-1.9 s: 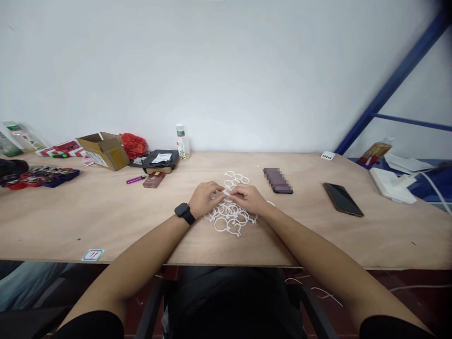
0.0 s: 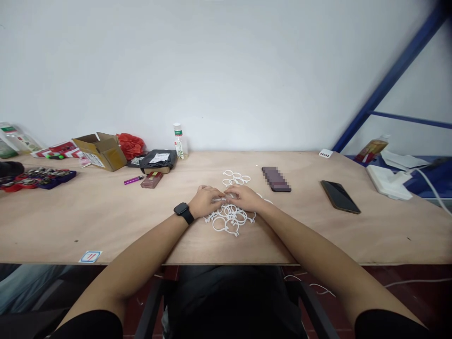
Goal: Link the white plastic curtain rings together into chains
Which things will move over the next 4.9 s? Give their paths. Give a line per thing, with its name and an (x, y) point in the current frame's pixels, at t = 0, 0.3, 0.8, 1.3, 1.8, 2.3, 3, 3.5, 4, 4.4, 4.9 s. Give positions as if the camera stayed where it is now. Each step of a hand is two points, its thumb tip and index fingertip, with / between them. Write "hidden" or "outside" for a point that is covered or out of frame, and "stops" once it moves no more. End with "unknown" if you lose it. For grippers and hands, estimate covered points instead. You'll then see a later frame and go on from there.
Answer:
white plastic curtain ring: (224, 200) (221, 197) (226, 192) (224, 194) (226, 191) (229, 185) hidden hidden hidden hidden hidden
white plastic curtain ring: hidden hidden hidden hidden hidden hidden (220, 201) (225, 197) (227, 198) (229, 196) (228, 188)
left hand: (224, 201)/(226, 198) (224, 201)/(227, 195) (223, 193)/(223, 197) (220, 194)/(219, 197) (223, 196)/(221, 199) (224, 196)/(224, 194) (216, 201)/(216, 200) (223, 195)/(220, 195) (225, 194)/(226, 192) (226, 195)/(223, 195) (223, 188)/(221, 190)
right hand: (227, 200)/(223, 194) (230, 196)/(227, 195) (230, 191)/(228, 192) (226, 194)/(225, 194) (226, 193)/(225, 195) (233, 186)/(230, 187) (224, 204)/(220, 199) (225, 199)/(224, 195) (226, 193)/(223, 195) (226, 194)/(225, 194) (226, 190)/(225, 187)

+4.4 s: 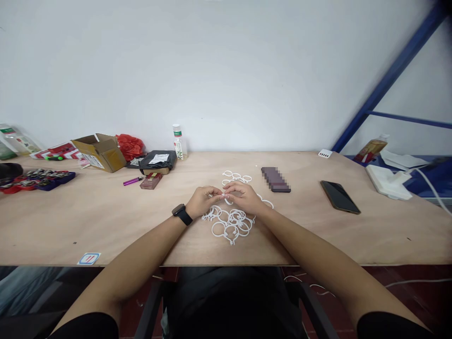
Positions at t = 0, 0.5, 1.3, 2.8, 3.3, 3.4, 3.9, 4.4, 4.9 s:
white plastic curtain ring: (257, 198) (257, 198) (256, 196) (229, 197) (227, 198) (227, 198) (230, 190) hidden hidden
white plastic curtain ring: (267, 204) (267, 204) (267, 204) (267, 204) (267, 204) (267, 204) (267, 204) (267, 204) (246, 189)
left hand: (225, 196)/(223, 196) (223, 189)/(220, 190) (217, 192)/(216, 191) (225, 197)/(225, 198) (223, 199)/(222, 199) (223, 198)/(222, 200) (224, 195)/(225, 194) (224, 198)/(223, 197) (226, 198)/(226, 196)
right hand: (225, 195)/(224, 195) (226, 190)/(224, 188) (255, 193)/(248, 192) (229, 192)/(226, 193) (226, 195)/(225, 198) (226, 195)/(225, 198) (231, 189)/(226, 187) (262, 196)/(253, 194) (244, 188)/(245, 188)

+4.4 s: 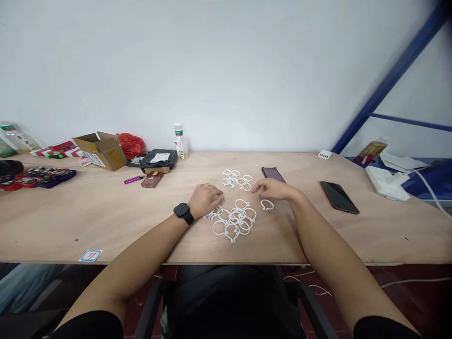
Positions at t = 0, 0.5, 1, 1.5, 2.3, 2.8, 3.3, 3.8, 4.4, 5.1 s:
white plastic curtain ring: (267, 204) (247, 188) (230, 197) (231, 198) hidden hidden hidden hidden hidden hidden
white plastic curtain ring: (242, 203) (242, 203) hidden hidden (241, 202) (228, 191) (228, 192) (229, 192) (227, 198) (239, 184)
right hand: (262, 196)/(253, 193) (244, 187)/(245, 187) (230, 193)/(228, 195) (226, 194)/(227, 196) (242, 199)/(241, 200) (231, 190)/(229, 191) (229, 187)/(228, 184) (228, 190)/(229, 189) (226, 194)/(226, 194) (238, 186)/(234, 183)

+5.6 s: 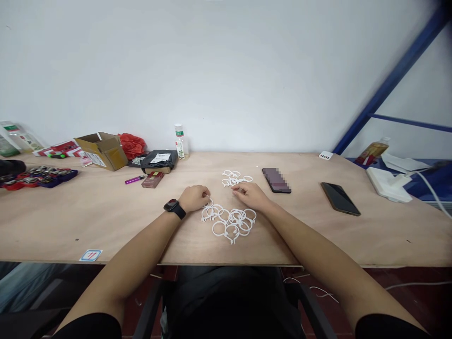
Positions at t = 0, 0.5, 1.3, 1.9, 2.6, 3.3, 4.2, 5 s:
white plastic curtain ring: (210, 201) (222, 199) (226, 200) (241, 185) hidden hidden hidden hidden
white plastic curtain ring: hidden hidden hidden (206, 202) (220, 197) (217, 194) (227, 196) (232, 187)
left hand: (206, 198)/(209, 197) (224, 194)/(221, 192) (225, 196)/(226, 198) (204, 197)/(205, 197) (224, 195)/(224, 192) (222, 199)/(221, 188) (225, 194)/(223, 194) (221, 201)/(224, 198)
right hand: (234, 192)/(230, 190) (226, 193)/(222, 190) (225, 195)/(227, 196) (240, 186)/(235, 183) (226, 195)/(224, 194) (221, 198)/(220, 196) (227, 192)/(224, 193) (233, 188)/(228, 186)

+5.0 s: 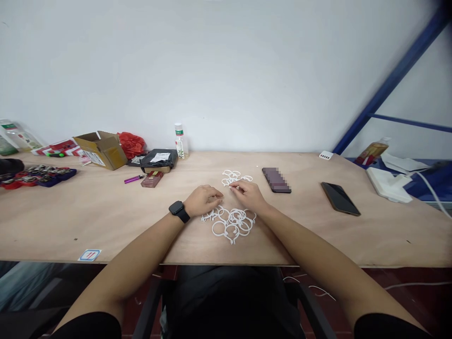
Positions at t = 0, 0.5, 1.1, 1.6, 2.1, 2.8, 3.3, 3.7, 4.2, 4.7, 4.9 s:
white plastic curtain ring: hidden (215, 206) (219, 198) (223, 195) (227, 197) (236, 189) hidden hidden hidden hidden hidden
white plastic curtain ring: hidden hidden hidden hidden hidden (207, 206) (217, 193) (222, 194) (223, 200) (237, 186) hidden
left hand: (221, 200)/(224, 198) (215, 205)/(216, 205) (214, 193)/(212, 198) (219, 192)/(218, 195) (226, 196)/(224, 195) (207, 201)/(210, 200) (213, 191)/(217, 185) (223, 193)/(224, 188) (224, 196)/(226, 195) (222, 200)/(225, 192) (219, 212)/(226, 208)
right hand: (233, 187)/(228, 186) (235, 187)/(231, 185) (227, 199)/(220, 193) (226, 195)/(219, 191) (226, 193)/(220, 194) (239, 185)/(232, 180) (222, 199)/(220, 191) (227, 192)/(222, 191) (225, 197)/(223, 198) (235, 185)/(231, 185) (240, 182)/(235, 178)

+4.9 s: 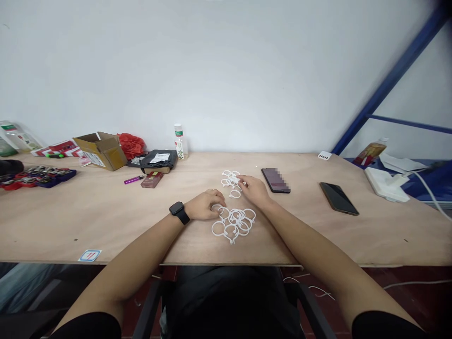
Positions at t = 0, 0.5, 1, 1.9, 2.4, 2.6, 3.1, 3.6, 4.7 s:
white plastic curtain ring: (222, 211) (223, 205) (221, 190) (224, 195) (222, 194) (220, 191) (239, 183) hidden hidden
white plastic curtain ring: (216, 208) (216, 208) (216, 208) (216, 208) (216, 208) (216, 208) (218, 207) (219, 190) (239, 183)
left hand: (218, 212)/(226, 208) (221, 208)/(220, 207) (221, 196)/(217, 195) (223, 196)/(226, 193) (222, 194)/(224, 191) (223, 194)/(223, 186) (213, 210)/(217, 208) (219, 196)/(219, 197) (233, 217)/(237, 207)
right hand: (240, 182)/(235, 178) (231, 192)/(227, 191) (228, 195)/(226, 195) (226, 196)/(227, 198) (226, 194)/(225, 196) (226, 194)/(221, 192) (240, 183)/(236, 180) (225, 197)/(223, 194) (239, 183)/(236, 180)

